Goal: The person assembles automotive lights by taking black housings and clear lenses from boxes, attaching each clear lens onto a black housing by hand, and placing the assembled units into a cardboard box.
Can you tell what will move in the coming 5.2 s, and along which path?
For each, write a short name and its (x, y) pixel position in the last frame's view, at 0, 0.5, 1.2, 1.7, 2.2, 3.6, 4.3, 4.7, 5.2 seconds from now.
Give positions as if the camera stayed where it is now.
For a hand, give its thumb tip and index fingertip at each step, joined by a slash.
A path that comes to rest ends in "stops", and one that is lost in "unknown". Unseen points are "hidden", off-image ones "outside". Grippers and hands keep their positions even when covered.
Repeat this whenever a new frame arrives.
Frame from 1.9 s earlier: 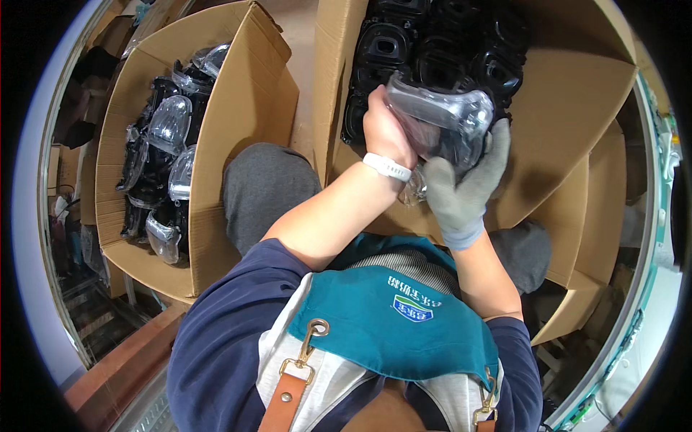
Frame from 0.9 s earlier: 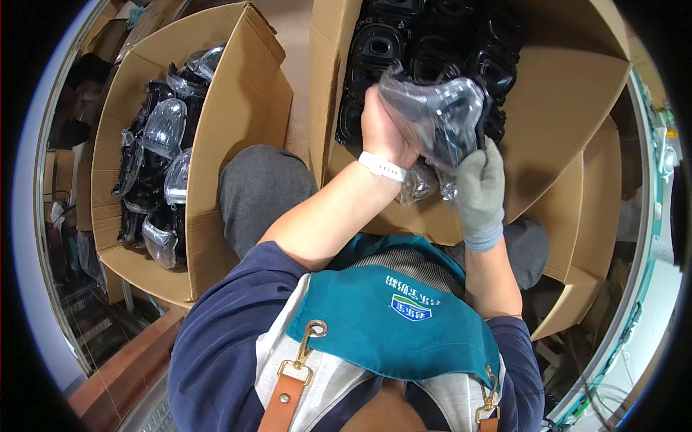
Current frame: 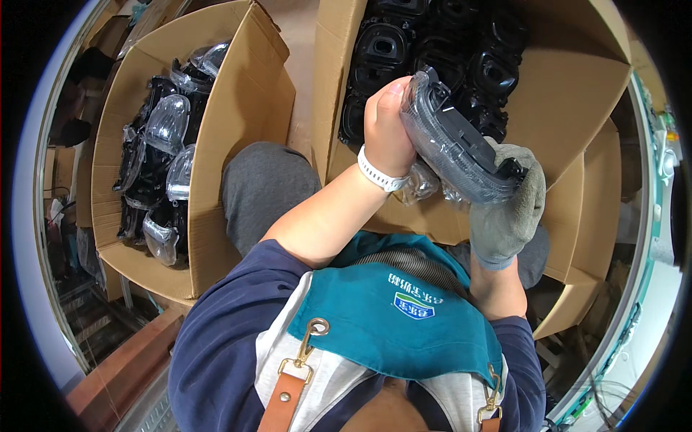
black light housing with clear lens: (458, 143) (452, 152) (214, 144) (264, 104) (324, 123) (296, 165) hidden hidden hidden
clear plastic lens: hidden hidden (408, 175) (408, 175) (405, 175) (391, 166) (547, 132) (555, 146) (459, 189)
black light housing: hidden hidden hidden hidden hidden hidden hidden (392, 138) (461, 160)
left hand: (393, 83)/(428, 98) (386, 97)/(412, 113) (191, 122)/(216, 138) (218, 112)/(250, 98) (269, 121)/(293, 100) (299, 203)/(285, 192) (324, 192)/(319, 175) (391, 150)/(393, 134) (454, 139)/(493, 128)
right hand: (534, 174)/(505, 157) (431, 194)/(486, 172) (392, 180)/(391, 155) (394, 173)/(397, 157) (397, 169)/(400, 156) (389, 174)/(399, 132) (596, 152)/(538, 96) (591, 159)/(567, 121) (436, 190)/(442, 136)

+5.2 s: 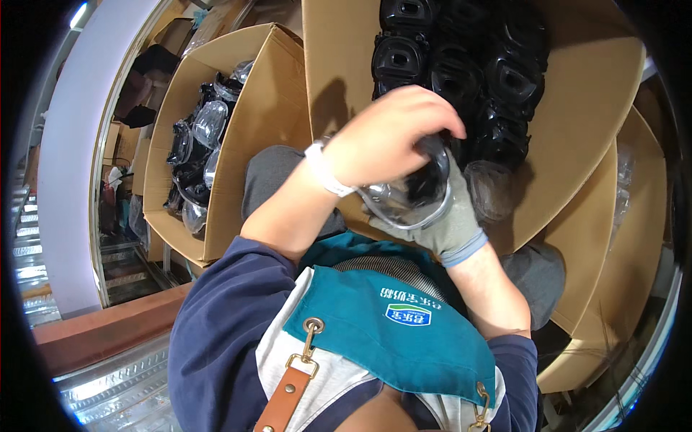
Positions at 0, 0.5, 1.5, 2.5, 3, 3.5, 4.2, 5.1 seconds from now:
clear plastic lens: (405, 194) (461, 148) (469, 157) (449, 159) (443, 136) (422, 137) (425, 160) (230, 143)
black light housing: (424, 167) (428, 161) (438, 157) (434, 163) (441, 146) (428, 142) (430, 152) (236, 147)
left hand: (420, 146)/(461, 131) (422, 133)/(452, 122) (456, 179)/(439, 114) (443, 163)/(439, 112) (383, 104)/(420, 109) (374, 99)/(406, 93) (360, 99)/(389, 109) (212, 139)/(224, 139)
right hand: (397, 197)/(415, 144) (466, 185)/(484, 120) (478, 168)/(488, 127) (473, 151)/(449, 127) (427, 168)/(465, 134) (448, 172)/(443, 163) (435, 180)/(449, 149) (389, 196)/(408, 171)

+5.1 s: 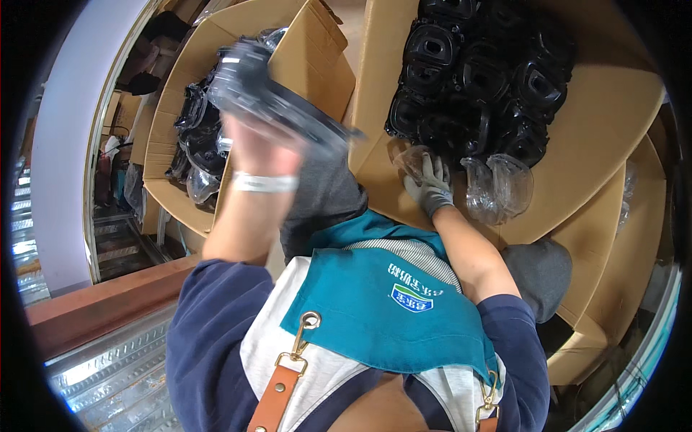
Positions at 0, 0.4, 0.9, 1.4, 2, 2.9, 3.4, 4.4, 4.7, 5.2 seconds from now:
clear plastic lens: (270, 99) (212, 70) (205, 69) stops
black light housing: (276, 106) (215, 76) (208, 73) stops
clear plastic lens: (413, 162) (413, 161) (427, 208) (524, 182) (481, 147) (470, 129) (460, 142) (434, 113) (434, 131) (440, 139)
black light housing: (438, 132) (438, 132) (442, 118) (464, 138) (467, 140) (452, 138) (449, 143) (440, 120) (441, 123) (446, 132)
left hand: (244, 96)/(258, 97) (191, 85)/(208, 86) (448, 134)/(448, 116) (444, 116)/(443, 104) (471, 151)/(472, 102) (470, 139)/(466, 106) (451, 123)/(468, 101) (398, 80)/(434, 75) (395, 78)/(415, 92) (380, 80)/(413, 93)
right hand: (406, 179)/(426, 156) (409, 171)/(433, 148) (427, 222)/(442, 188) (562, 188)/(549, 157) (504, 152)/(490, 124) (464, 138)/(491, 119) (481, 147)/(462, 124) (470, 144)/(460, 139) (474, 144)/(480, 130) (409, 169)/(459, 136)

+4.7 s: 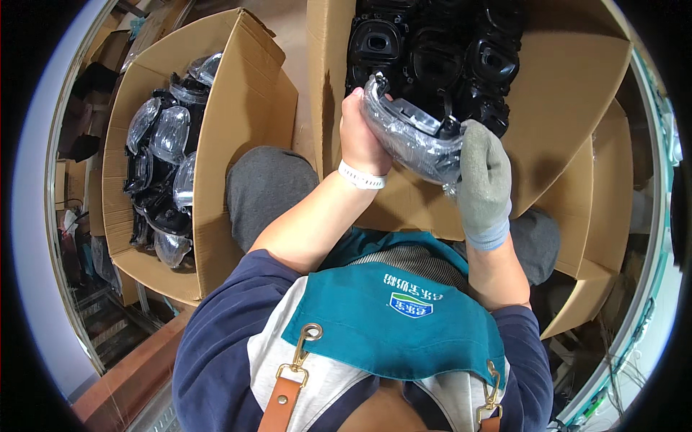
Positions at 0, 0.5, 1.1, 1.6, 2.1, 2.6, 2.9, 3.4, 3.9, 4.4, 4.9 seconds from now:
clear plastic lens: (413, 140) (422, 148) (146, 121) (133, 174) stops
black light housing: (417, 130) (426, 140) (142, 126) (135, 174) stops
clear plastic lens: hidden hidden (469, 169) (477, 145) (451, 191) (451, 183) (467, 142) (469, 151) (472, 139) (463, 144) (425, 117)
black light housing: hidden hidden hidden (408, 122) (405, 122) (419, 126) (452, 138) (434, 117) (451, 141) (448, 143) (432, 122)
left hand: (356, 89)/(382, 101) (341, 95)/(379, 102) (146, 118)/(129, 129) (423, 124)/(394, 105) (408, 136)/(400, 110) (423, 139)/(410, 130) (462, 155)/(453, 132) (453, 131)/(429, 73) (474, 162)/(458, 99) (463, 140)/(461, 109) (374, 88)/(407, 79)
right hand: (456, 145)/(458, 128) (399, 189)/(444, 143) (460, 142)/(485, 130) (470, 159)/(502, 127) (481, 173)/(466, 152) (479, 161)/(456, 154) (482, 144)/(477, 116) (476, 145)/(501, 111) (470, 141)/(484, 101) (499, 127)/(463, 104) (458, 151)/(491, 112)

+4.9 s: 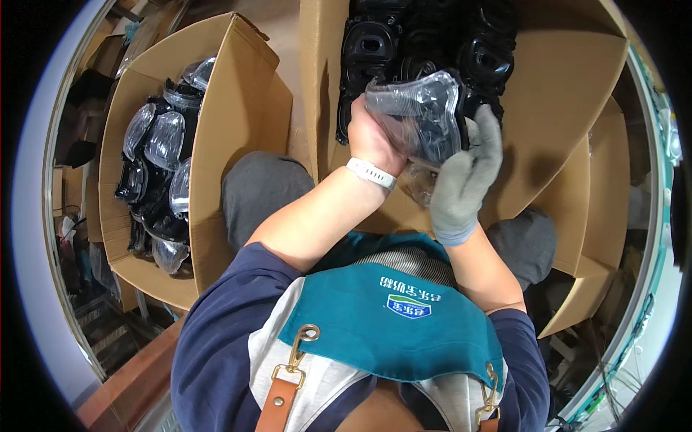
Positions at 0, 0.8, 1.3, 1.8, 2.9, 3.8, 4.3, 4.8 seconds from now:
clear plastic lens: (419, 119) (424, 131) (425, 135) (427, 135) (131, 102) hidden hidden hidden
black light housing: (426, 124) (428, 121) (430, 126) (432, 128) (129, 107) hidden hidden hidden
clear plastic lens: hidden hidden hidden hidden (464, 154) (506, 167) (463, 139) (444, 133)
black light housing: (425, 75) (425, 75) (425, 75) (425, 75) (425, 75) (425, 57) (443, 140) (421, 141)
left hand: (367, 91)/(401, 81) (352, 87)/(389, 87) (358, 86)/(396, 88) (357, 90)/(400, 88) (125, 122)/(131, 106) (436, 80)/(415, 70) (462, 150)/(455, 112) (440, 159)/(438, 94)
right hand: (453, 153)/(485, 113) (478, 136)/(465, 120) (481, 146)/(473, 130) (424, 169)/(460, 153) (456, 151)/(483, 130) (555, 169)/(519, 139) (468, 149)/(477, 117) (456, 151)/(468, 108)

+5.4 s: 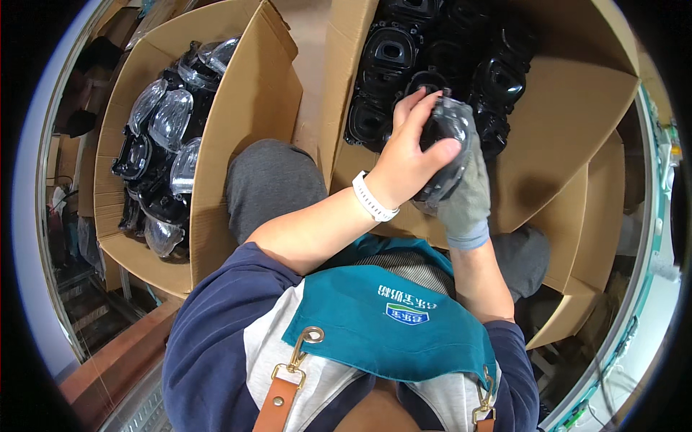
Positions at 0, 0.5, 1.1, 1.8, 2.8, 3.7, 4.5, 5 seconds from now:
clear plastic lens: (454, 146) (458, 132) (427, 134) (430, 153) (190, 119) (189, 51) stops
black light housing: (437, 149) (457, 141) (434, 140) (437, 145) (193, 118) (189, 58) stops
left hand: (456, 152)/(444, 100) (419, 121)/(434, 131) (378, 102)/(410, 94) (382, 102)/(409, 106) (167, 115)/(174, 111) (133, 86)/(136, 84) outside outside
right hand: (480, 141)/(456, 115) (462, 141)/(486, 116) (465, 170)/(459, 169) (485, 163)/(472, 152) (458, 161)/(469, 167) (450, 162)/(459, 164) stops

